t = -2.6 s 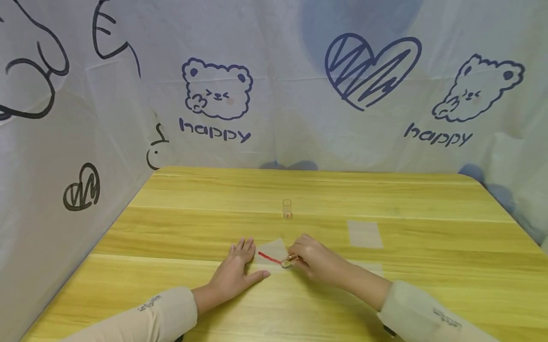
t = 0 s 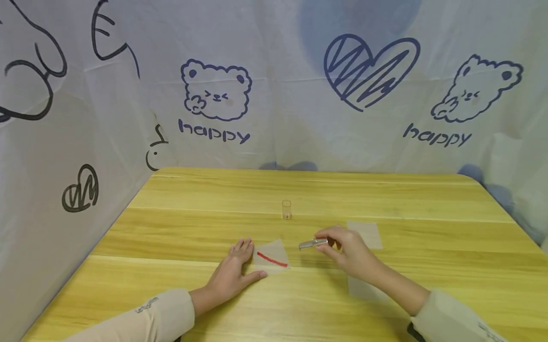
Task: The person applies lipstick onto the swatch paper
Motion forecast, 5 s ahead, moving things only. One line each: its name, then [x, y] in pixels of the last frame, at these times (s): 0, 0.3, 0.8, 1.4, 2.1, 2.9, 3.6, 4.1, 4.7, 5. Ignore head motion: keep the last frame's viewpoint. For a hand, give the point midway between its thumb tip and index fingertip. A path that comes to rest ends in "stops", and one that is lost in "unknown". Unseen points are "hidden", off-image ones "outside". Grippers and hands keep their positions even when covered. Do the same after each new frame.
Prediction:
red lipstick in gold tube: [316, 243] [320, 241] [337, 239] [361, 243] [370, 255] [374, 261] [371, 266] [369, 265] stops
right hand: [312, 240] [315, 238] [332, 235] [354, 240] [363, 252] [369, 258] [365, 262] [361, 261] stops

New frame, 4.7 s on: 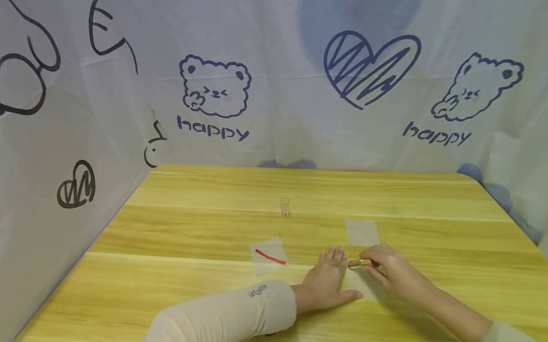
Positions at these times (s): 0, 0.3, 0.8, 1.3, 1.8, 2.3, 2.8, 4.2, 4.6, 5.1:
red lipstick in gold tube: [364, 263] [364, 263] [366, 264] [367, 266] [369, 268] [371, 271] [374, 273] [379, 279] [381, 281] [384, 283]
right hand: [355, 259] [355, 260] [357, 260] [359, 262] [361, 264] [363, 266] [366, 268] [369, 273] [370, 274] [372, 276]

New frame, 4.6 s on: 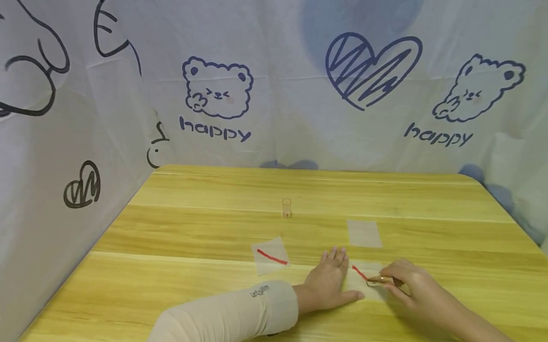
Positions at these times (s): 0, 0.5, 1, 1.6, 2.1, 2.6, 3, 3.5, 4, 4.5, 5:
red lipstick in gold tube: [383, 281] [385, 284] [388, 286] [390, 287] [392, 289] [397, 291] [399, 281] [398, 267] [394, 246] [389, 228] [383, 221]
right hand: [371, 275] [374, 277] [376, 280] [377, 282] [378, 284] [383, 285] [385, 276] [385, 261] [385, 242] [381, 226] [375, 218]

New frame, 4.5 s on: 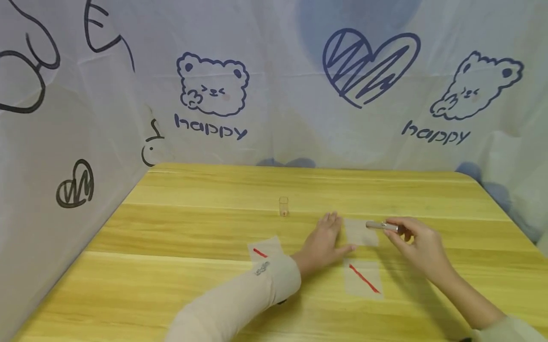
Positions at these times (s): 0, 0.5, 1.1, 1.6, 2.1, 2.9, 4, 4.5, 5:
red lipstick in gold tube: [386, 227] [380, 220] [367, 219] [365, 221] [363, 220] [362, 220] [364, 221] [366, 222] [367, 225]
right hand: [379, 225] [372, 217] [360, 215] [357, 217] [354, 217] [353, 217] [356, 219] [358, 219] [360, 222]

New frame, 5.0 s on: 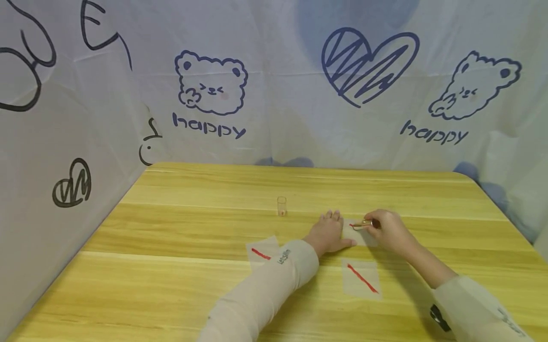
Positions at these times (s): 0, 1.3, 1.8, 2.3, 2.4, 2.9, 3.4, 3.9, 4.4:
red lipstick in gold tube: [366, 224] [372, 230] [374, 231] [377, 233] [377, 233] [380, 236] [383, 238] [388, 236] [387, 218]
right hand: [358, 221] [364, 227] [366, 229] [368, 231] [369, 231] [371, 233] [373, 236] [376, 234] [381, 216]

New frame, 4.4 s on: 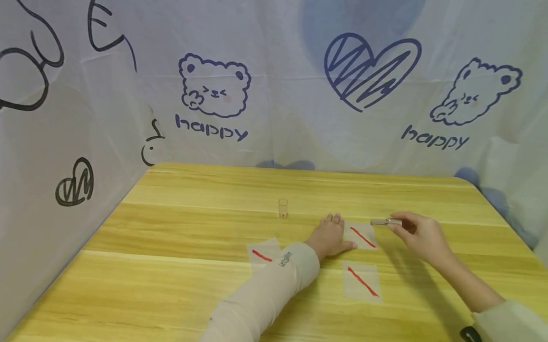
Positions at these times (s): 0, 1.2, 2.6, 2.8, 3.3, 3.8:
red lipstick in gold tube: [388, 222] [356, 219] [320, 257] [316, 262] [308, 268] [307, 269]
left hand: [344, 228] [334, 213] [318, 244] [314, 248] [307, 254] [305, 255]
right hand: [382, 219] [354, 221] [314, 258] [308, 262] [300, 269] [298, 271]

